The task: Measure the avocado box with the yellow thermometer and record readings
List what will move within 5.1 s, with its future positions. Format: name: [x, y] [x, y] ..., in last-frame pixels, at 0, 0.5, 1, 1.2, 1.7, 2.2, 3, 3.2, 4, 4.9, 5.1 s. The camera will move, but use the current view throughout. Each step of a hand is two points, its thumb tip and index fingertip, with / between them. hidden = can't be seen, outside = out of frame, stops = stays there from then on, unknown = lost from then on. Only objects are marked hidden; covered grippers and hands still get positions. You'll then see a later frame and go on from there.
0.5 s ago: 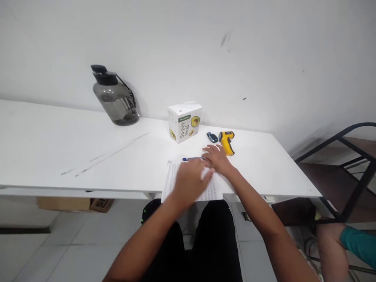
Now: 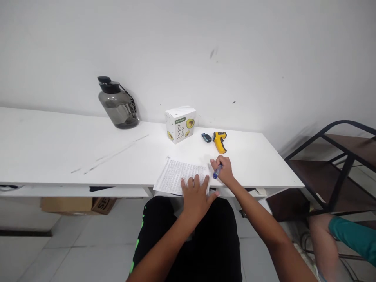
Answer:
blue pen: [218, 170] [220, 165] [219, 165] [219, 165] [219, 165] [219, 164] [220, 164] [222, 164] [198, 159] stops
left hand: [217, 192]/[209, 176] [215, 195]/[209, 175] [209, 193]/[209, 175] stops
right hand: [211, 159]/[214, 163] [206, 163]/[210, 170] [206, 165]/[210, 171] [206, 165]/[210, 171] [206, 165]/[210, 171] [207, 164]/[212, 170] [208, 164]/[213, 170] [209, 160]/[211, 166] [210, 161]/[206, 154] [209, 164]/[205, 158] [210, 164]/[204, 158]

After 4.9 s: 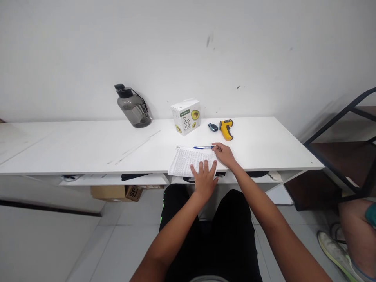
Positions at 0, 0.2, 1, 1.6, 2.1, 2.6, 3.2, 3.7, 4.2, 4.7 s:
white avocado box: [186, 117] [186, 117] [186, 117] [184, 115] [186, 105] [192, 107] [193, 109] [180, 107] stops
yellow infrared thermometer: [226, 128] [226, 128] [226, 127] [227, 115] [209, 124] [208, 125] [207, 125] [214, 119] stops
left hand: [216, 177]/[215, 160] [216, 177]/[216, 161] [227, 169]/[217, 157] [190, 125]/[175, 119] [185, 119]/[175, 110] [189, 122]/[179, 112] [189, 123]/[180, 112] [183, 119]/[171, 113] stops
right hand: [216, 150]/[211, 145] [216, 151]/[211, 145] [221, 135]/[227, 130] [223, 123]/[223, 121] [206, 136]/[208, 129] [206, 137]/[207, 129] [206, 137]/[206, 129] [208, 128]/[212, 123] stops

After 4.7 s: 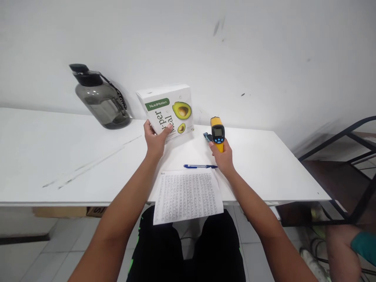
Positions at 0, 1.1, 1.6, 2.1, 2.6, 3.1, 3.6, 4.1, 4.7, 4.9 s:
white avocado box: [167, 112] [172, 119] [173, 122] [174, 125] stops
yellow infrared thermometer: [218, 132] [227, 132] [227, 139] [228, 144] stops
blue pen: [200, 166] [200, 166] [200, 166] [199, 166] [236, 184] [235, 181] [234, 181] [236, 183] stops
paper sheet with handwritten readings: [188, 196] [188, 196] [188, 196] [188, 196] [187, 191] stops
right hand: [210, 142]/[212, 139] [221, 140]/[229, 134] [229, 143]/[226, 142] [209, 164]/[206, 161] [219, 168]/[215, 172] [217, 174]/[218, 183] [215, 176]/[220, 186] stops

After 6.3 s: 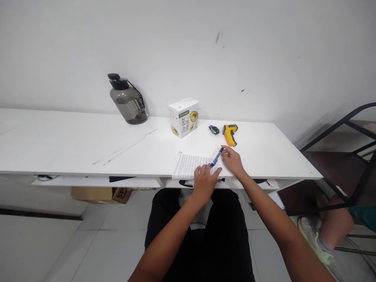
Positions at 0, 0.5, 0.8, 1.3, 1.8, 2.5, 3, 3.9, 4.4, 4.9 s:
white avocado box: [184, 118] [184, 118] [184, 118] [184, 118] [189, 117] [197, 116] [197, 116] [183, 112] stops
yellow infrared thermometer: [230, 133] [230, 133] [230, 133] [229, 129] [233, 124] [212, 129] [212, 129] [224, 121] stops
blue pen: [217, 157] [212, 153] [210, 156] [209, 146] stops
left hand: [215, 176]/[220, 168] [216, 176]/[220, 168] [216, 176]/[220, 168] [218, 160]/[219, 154] unknown
right hand: [223, 153]/[220, 146] [224, 153]/[220, 147] [222, 152]/[217, 149] [224, 134]/[229, 131] [227, 127]/[229, 129] [208, 137]/[212, 135] [209, 137]/[212, 134] [216, 128]/[221, 126] stops

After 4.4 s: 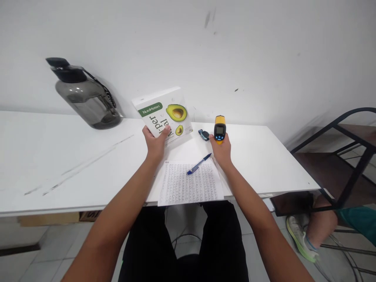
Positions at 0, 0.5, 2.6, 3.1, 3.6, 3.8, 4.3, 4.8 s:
white avocado box: [164, 117] [164, 117] hidden [169, 124] stops
yellow infrared thermometer: [220, 129] [219, 130] [224, 135] [227, 141] stops
blue pen: [199, 164] [199, 164] [199, 164] [200, 167] [241, 179] [245, 181] [236, 174] [236, 173]
right hand: [210, 134]/[215, 134] [209, 135]/[215, 134] [218, 140]/[222, 134] [208, 161]/[206, 160] [222, 162]/[216, 160] [218, 165]/[217, 169] [215, 167]/[222, 175] [216, 166]/[224, 174]

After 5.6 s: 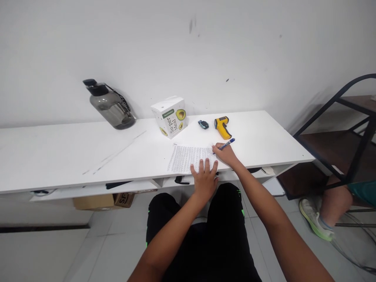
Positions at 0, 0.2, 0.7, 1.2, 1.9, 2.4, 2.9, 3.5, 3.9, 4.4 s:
white avocado box: [170, 117] [170, 117] [170, 117] [170, 117] [170, 117] [170, 117] [169, 114] [181, 115] stops
yellow infrared thermometer: [222, 126] [222, 126] [222, 126] [222, 126] [222, 126] [221, 123] [220, 122] [198, 125] stops
blue pen: [224, 146] [224, 146] [225, 145] [211, 148] [202, 142] stops
left hand: [216, 177]/[217, 161] [216, 177]/[216, 161] [216, 177]/[216, 161] [216, 177]/[216, 161] [216, 178]/[216, 161] [216, 155]/[213, 148] [176, 122]/[153, 113] [180, 122]/[169, 119] [181, 123]/[170, 118] [182, 124]/[171, 120]
right hand: [213, 147]/[219, 152] [212, 147]/[220, 152] [213, 146]/[219, 152] [213, 145]/[211, 137] [213, 145]/[210, 140] [219, 132]/[223, 126] [215, 132]/[222, 128] [198, 135]/[200, 130] stops

